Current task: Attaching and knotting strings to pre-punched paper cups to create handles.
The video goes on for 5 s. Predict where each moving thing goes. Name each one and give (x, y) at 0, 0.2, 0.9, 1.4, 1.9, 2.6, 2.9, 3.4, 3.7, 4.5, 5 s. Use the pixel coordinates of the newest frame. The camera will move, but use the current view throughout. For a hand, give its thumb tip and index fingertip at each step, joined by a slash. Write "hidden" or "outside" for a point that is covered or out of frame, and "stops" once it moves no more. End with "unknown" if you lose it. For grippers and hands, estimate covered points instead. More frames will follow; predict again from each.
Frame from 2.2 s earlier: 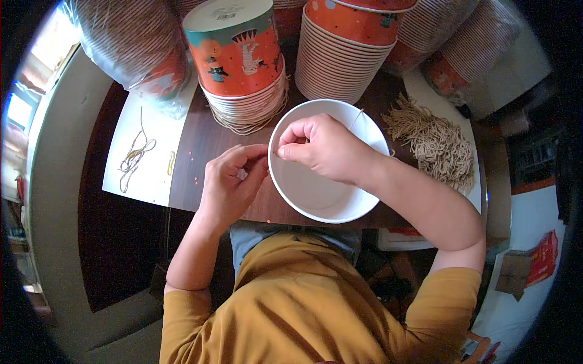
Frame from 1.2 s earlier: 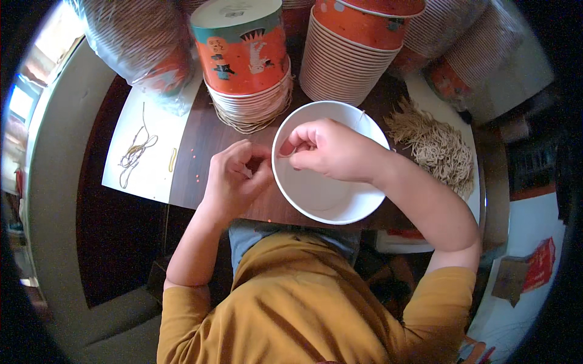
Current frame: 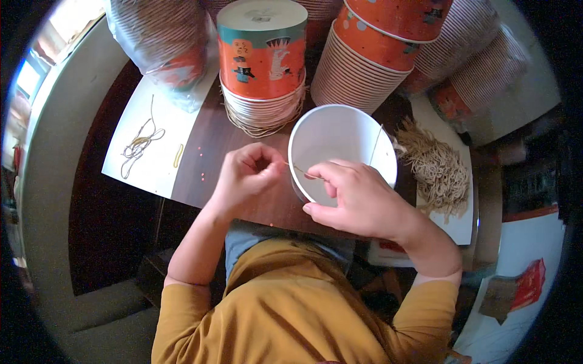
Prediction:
orange Halloween paper bucket: (339, 153) (328, 146) (332, 147) (336, 146) (333, 136) (336, 153) (337, 155) (343, 156) (343, 156) (342, 160) (342, 152)
tan twine string: (310, 176) (309, 167) (320, 186) (365, 155) (300, 180) (362, 164) (360, 157) (367, 181) (356, 185) (361, 187) (335, 204)
left hand: (280, 164)/(280, 164) (249, 165)/(249, 167) (282, 175)/(285, 163) (270, 189)/(267, 162) (286, 197)/(287, 197) (314, 209)/(320, 207) (316, 206)/(325, 211) (316, 215)/(320, 212) (308, 226)/(317, 225) (312, 208)/(323, 211) (303, 207)/(309, 191)
right hand: (310, 208)/(313, 176) (317, 201)/(319, 168) (318, 197)/(319, 184) (330, 194)/(329, 185) (343, 186)/(345, 172) (347, 222)/(351, 216) (345, 208)/(348, 201) (335, 229)/(341, 224) (341, 222)/(344, 217) (327, 244)/(333, 244) (342, 213)/(350, 205)

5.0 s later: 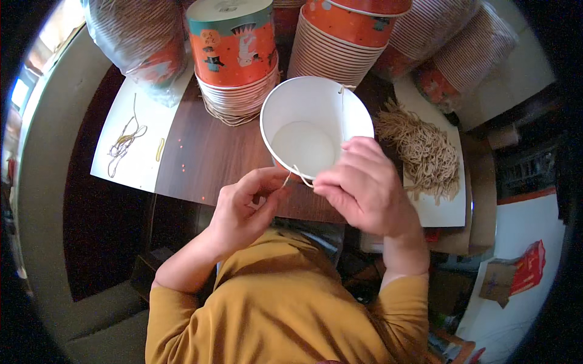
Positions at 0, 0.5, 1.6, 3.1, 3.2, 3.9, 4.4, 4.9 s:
orange Halloween paper bucket: (315, 130) (323, 109) (316, 130) (314, 136) (316, 136) (314, 136) (309, 138) (304, 132)
tan twine string: (312, 184) (335, 100) (311, 188) (297, 195) (293, 195) (289, 186) (289, 191) (281, 177)
left hand: (280, 190)/(286, 173) (276, 174)/(281, 170) (281, 199)/(288, 181) (275, 181)/(285, 178) (272, 180)/(283, 179) (269, 178)/(279, 174) (271, 176)/(279, 177) (279, 180)/(278, 179)
right hand: (318, 192)/(325, 183) (268, 162)/(276, 155) (317, 200)/(324, 191) (310, 197)/(310, 185) (306, 200)/(306, 185) (295, 190)/(293, 176) (304, 195)/(305, 189) (292, 178)/(295, 169)

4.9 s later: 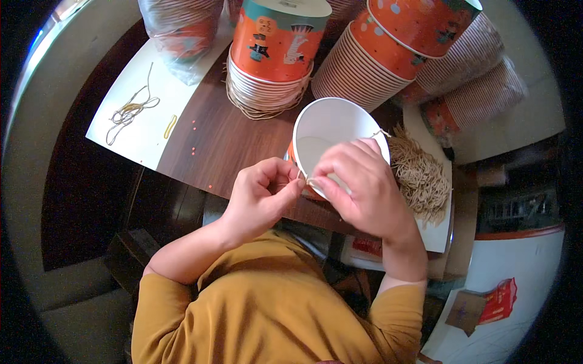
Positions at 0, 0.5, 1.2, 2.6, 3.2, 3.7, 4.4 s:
orange Halloween paper bucket: (337, 141) (324, 148) (320, 202) (314, 204) (319, 208) (318, 210) (323, 212)
tan twine string: (306, 179) (289, 167) (280, 160) (284, 155) (311, 188) (334, 206) (336, 210)
left hand: (301, 182)/(299, 180) (282, 163)/(282, 165) (269, 161)/(266, 155) (276, 156)/(276, 155) (280, 161)/(276, 151) (280, 158)/(280, 163) (277, 164)/(275, 156)
right hand: (320, 182)/(327, 175) (301, 169)/(302, 159) (281, 151)/(283, 143) (291, 161)/(301, 151) (292, 162)/(295, 156) (296, 166)/(295, 156) (298, 166)/(299, 161)

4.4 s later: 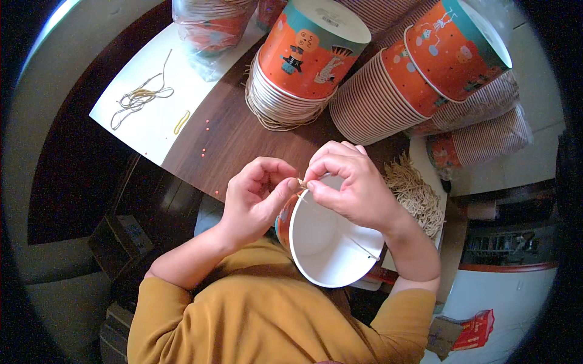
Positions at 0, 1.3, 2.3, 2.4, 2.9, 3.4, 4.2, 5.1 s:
orange Halloween paper bucket: (332, 236) (332, 250) (337, 251) (337, 252) (334, 253) (331, 252) (317, 255) (409, 135)
tan twine string: (344, 236) (345, 256) (342, 253) (344, 255) (335, 255) (324, 255) (292, 232) (274, 194)
left hand: (293, 183)/(291, 174) (301, 197)/(306, 187) (302, 202)/(304, 206) (303, 205)/(305, 207) (295, 212)/(294, 216) (287, 193)/(295, 177) (273, 183)/(283, 152) (220, 148)/(235, 127)
right hand: (313, 188)/(315, 183) (313, 205)/(312, 198) (321, 201)/(324, 196) (321, 201)/(324, 196) (324, 197)/(328, 196) (322, 199)/(322, 193) (305, 201)/(308, 199) (440, 193)/(450, 171)

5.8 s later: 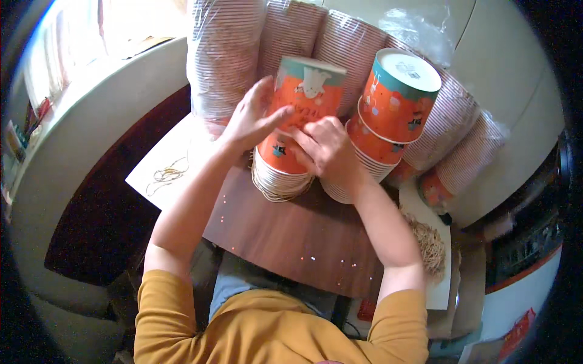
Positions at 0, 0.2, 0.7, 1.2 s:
orange Halloween paper bucket: (307, 98) (302, 103) (300, 117) (301, 127)
orange Halloween paper bucket: (399, 95) (399, 95) (399, 95) (390, 111)
left hand: (290, 110)/(266, 79) (275, 100)/(257, 78) (289, 116)/(282, 95) (293, 151)/(288, 108)
right hand: (299, 143)/(294, 127) (332, 123)/(344, 100) (314, 140)/(322, 125) (400, 103)/(414, 88)

